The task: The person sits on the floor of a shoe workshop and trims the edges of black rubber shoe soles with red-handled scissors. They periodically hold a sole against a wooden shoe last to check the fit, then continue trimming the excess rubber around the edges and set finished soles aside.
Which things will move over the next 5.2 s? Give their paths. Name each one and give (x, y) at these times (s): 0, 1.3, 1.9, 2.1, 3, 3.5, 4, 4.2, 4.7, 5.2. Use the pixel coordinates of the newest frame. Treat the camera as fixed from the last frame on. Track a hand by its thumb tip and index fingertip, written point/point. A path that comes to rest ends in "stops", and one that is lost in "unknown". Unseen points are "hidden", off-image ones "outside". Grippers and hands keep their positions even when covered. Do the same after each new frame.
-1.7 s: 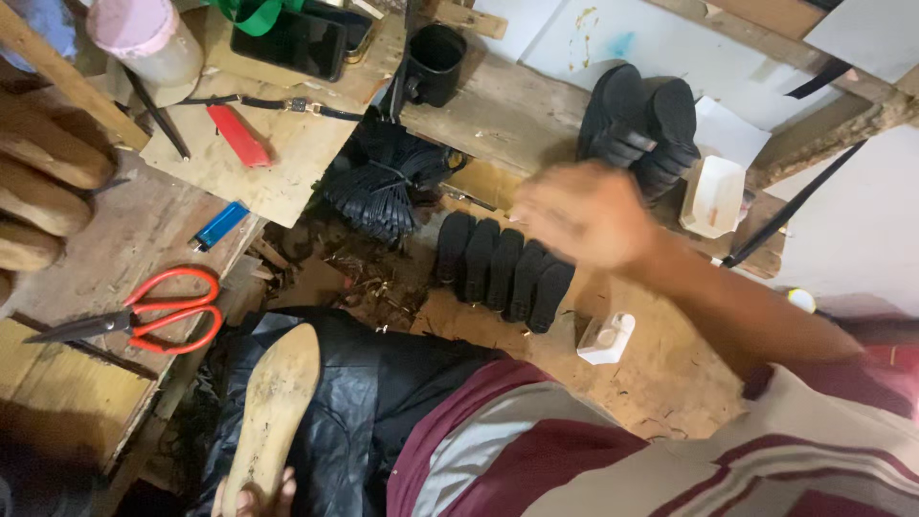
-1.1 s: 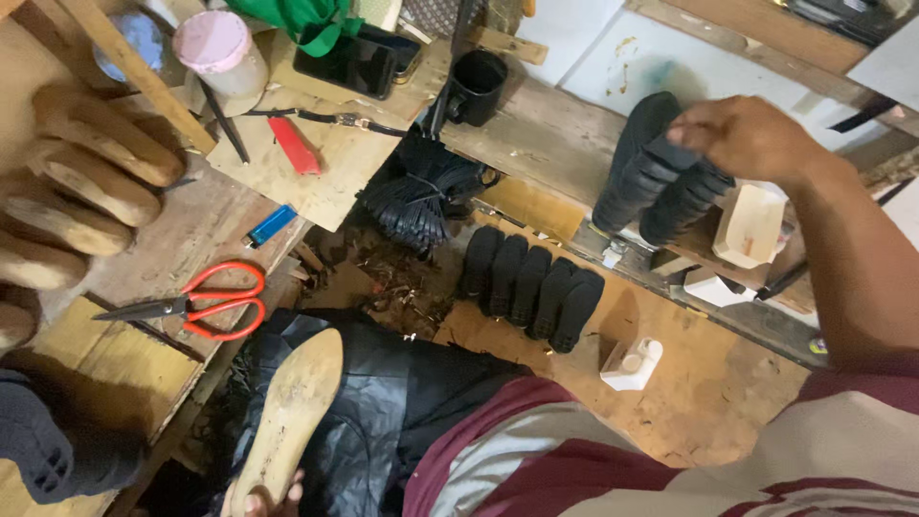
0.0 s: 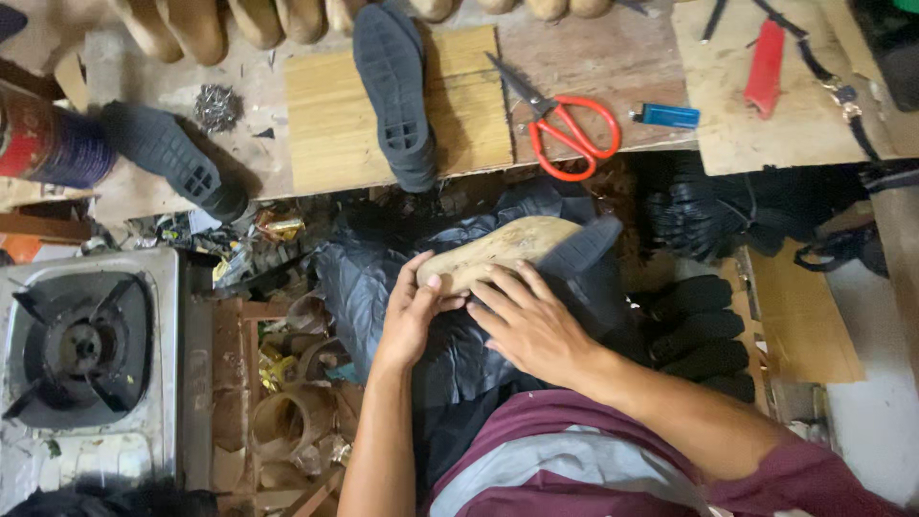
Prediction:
wooden shoe last: (495, 254) (485, 267) (484, 257) (446, 247) (429, 241) (399, 234) (369, 234) (359, 232) (351, 231) (378, 223)
black rubber sole with ribbed tread: (567, 258) (534, 296) (489, 306) (432, 275) (428, 278) (397, 255) (355, 237) (341, 232) (328, 232) (360, 234)
left hand: (433, 275)/(433, 251) (418, 288)/(417, 263) (365, 259)/(415, 245) (337, 261)/(402, 246) (323, 252)/(387, 233) (297, 247)/(374, 225) (271, 244)/(356, 224) (260, 244)/(350, 222) (252, 247)/(344, 221) (351, 257)/(350, 232)
right hand: (490, 343)/(475, 300) (592, 248)/(599, 225) (606, 316)/(585, 297) (538, 260)/(518, 251) (461, 298)/(428, 266) (436, 268)/(410, 222) (392, 270)/(380, 227) (377, 263)/(367, 221) (363, 267)/(353, 226) (361, 274)/(346, 234)

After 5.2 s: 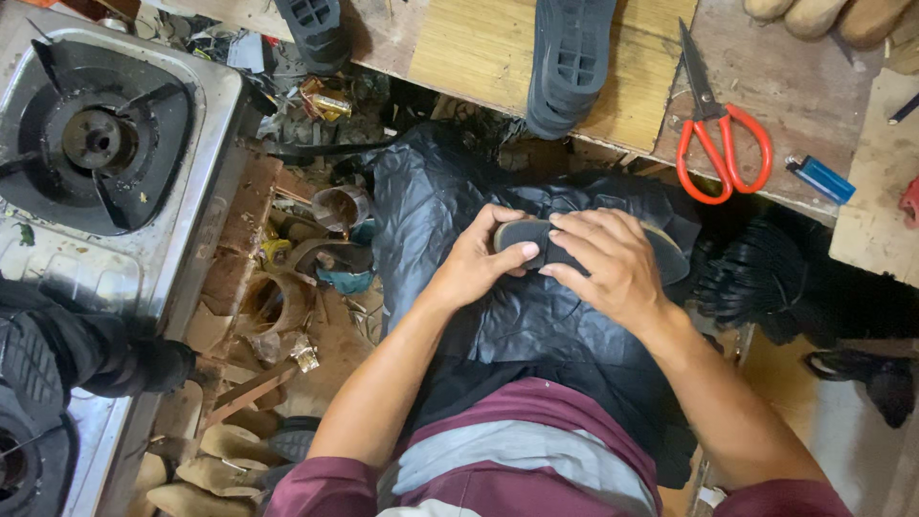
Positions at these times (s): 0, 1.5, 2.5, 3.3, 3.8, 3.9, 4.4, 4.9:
wooden shoe last: (574, 233) (563, 302) (574, 360) (544, 350) (576, 406) (589, 415) (557, 375) (546, 406)
black rubber sole with ribbed tread: (586, 248) (558, 335) (561, 406) (552, 381) (586, 454) (594, 467) (567, 410) (571, 398)
left hand: (528, 246)/(525, 219) (465, 346)/(459, 299) (474, 411)/(505, 386) (488, 406)/(491, 362) (523, 471)/(533, 446) (531, 479)/(541, 466) (529, 431)/(518, 365) (524, 390)/(509, 312)
right hand: (548, 271)/(555, 235) (634, 356)/(639, 313) (660, 356)/(685, 340) (632, 377)/(641, 340) (608, 436)/(643, 380) (620, 450)/(655, 394) (596, 425)/(608, 372) (582, 383)/(561, 388)

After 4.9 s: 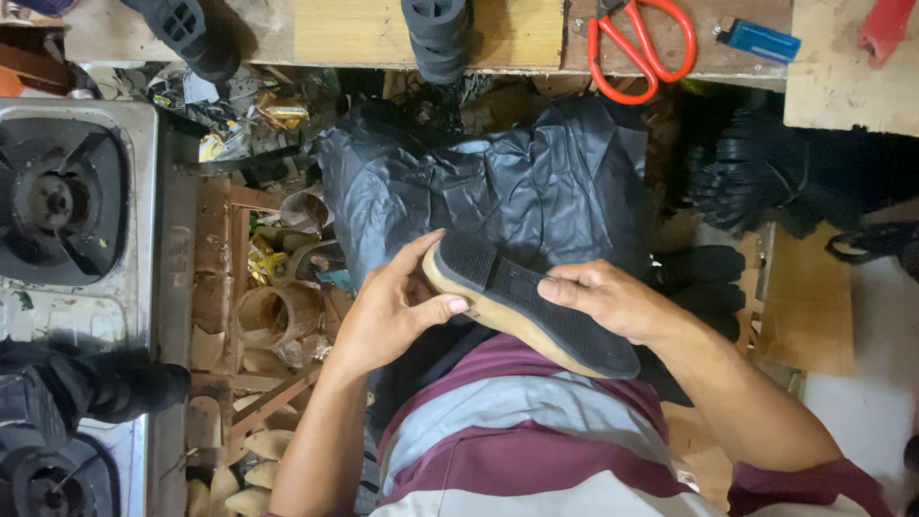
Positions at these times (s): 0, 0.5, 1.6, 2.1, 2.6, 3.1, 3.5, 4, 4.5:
wooden shoe last: (510, 319) (510, 285) outside outside outside outside outside outside outside
black rubber sole with ribbed tread: (534, 304) (531, 253) outside outside outside hidden hidden hidden outside
left hand: (469, 304)/(444, 231) (424, 275)/(409, 199) outside outside outside outside outside outside outside
right hand: (546, 287)/(535, 302) (557, 211)/(528, 222) outside outside outside outside outside outside outside

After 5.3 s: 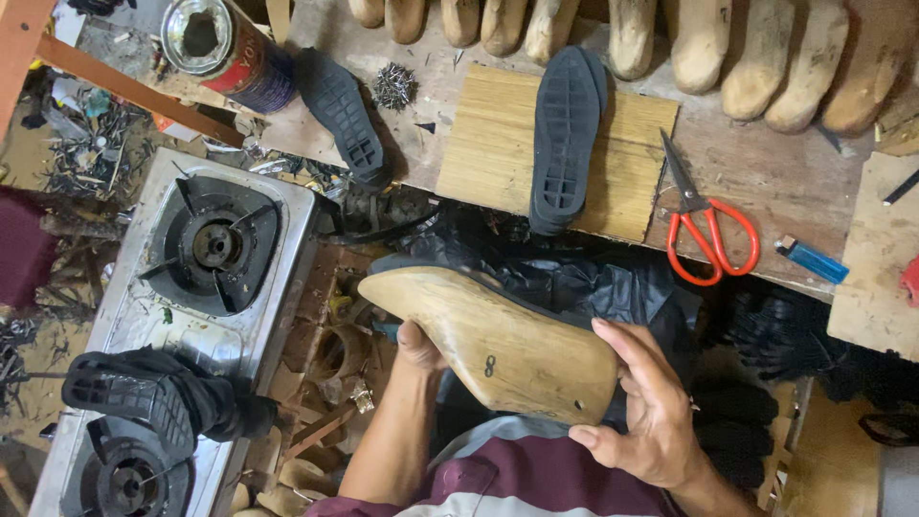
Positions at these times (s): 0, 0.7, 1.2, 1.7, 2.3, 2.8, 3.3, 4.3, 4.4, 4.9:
wooden shoe last: (495, 345) (473, 393) (471, 363) (526, 283) (513, 286) (521, 301) (444, 349) (452, 356) (455, 356) (457, 347)
black rubber sole with ribbed tread: (481, 280) (456, 338) (411, 286) (494, 301) hidden hidden hidden outside outside outside
left hand: (401, 332)/(457, 263) (359, 374)/(441, 322) (402, 381)/(459, 278) (487, 260)/(525, 256) (475, 270)/(507, 241) (488, 278)/(521, 264) (419, 333)/(460, 318) (463, 335)/(500, 342) (460, 321)/(499, 331) (442, 304)/(488, 320)
right hand: (582, 433)/(598, 327) (542, 464)/(575, 372) (575, 447)/(582, 334) (630, 336)/(568, 325) (582, 371)/(573, 304) (561, 374)/(563, 326) (529, 404)/(523, 381) outside outside outside

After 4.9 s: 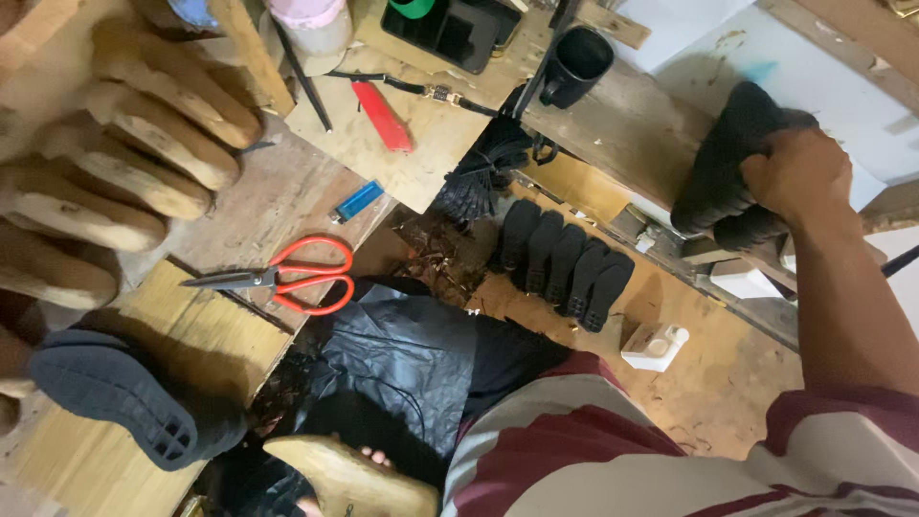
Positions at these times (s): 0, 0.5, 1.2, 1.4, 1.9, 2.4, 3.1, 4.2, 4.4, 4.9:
wooden shoe last: (352, 478) (381, 420) (465, 515) (467, 516) outside outside outside outside stops
left hand: (289, 490)/(338, 428) (258, 484)/(308, 423) outside outside outside outside outside outside outside outside
right hand: (749, 160)/(765, 161) (481, 165)/(490, 146) (330, 382)/(305, 375) (334, 385)/(308, 379) (372, 372)/(348, 363) (371, 389)/(344, 383) (412, 421)/(384, 417) (456, 403)/(445, 402) (448, 402)/(438, 401) (409, 366)/(395, 365)

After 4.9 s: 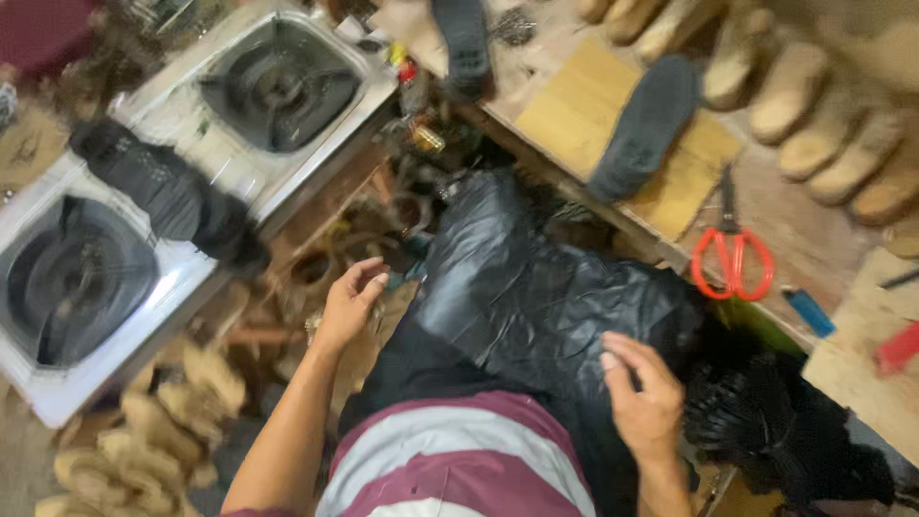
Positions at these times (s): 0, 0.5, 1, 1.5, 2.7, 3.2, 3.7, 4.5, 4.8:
black rubber sole with grid back: (649, 118) (649, 118) (684, 48) (605, 176) (500, 284) (498, 288) (499, 295) (492, 295) (538, 341)
red-handled scissors: (731, 238) (731, 238) (752, 198) hidden (555, 324) (556, 333) (567, 330) (587, 341) (609, 322)
left hand: (389, 272)/(388, 254) (628, 139)/(629, 93) (681, 14)/outside (561, 154)/(582, 154) (513, 250)/(522, 211) (516, 252)/(528, 220) (521, 251)/(535, 230) (525, 254)/(536, 248) (567, 296)/(584, 282)
right hand: (612, 357)/(613, 344) (731, 266)/(759, 251) (676, 177)/(700, 149) (598, 243)/(618, 232) (547, 315)/(583, 283) (554, 328)/(588, 297) (572, 319)/(605, 288) (601, 333)/(630, 312) (610, 313)/(628, 297)

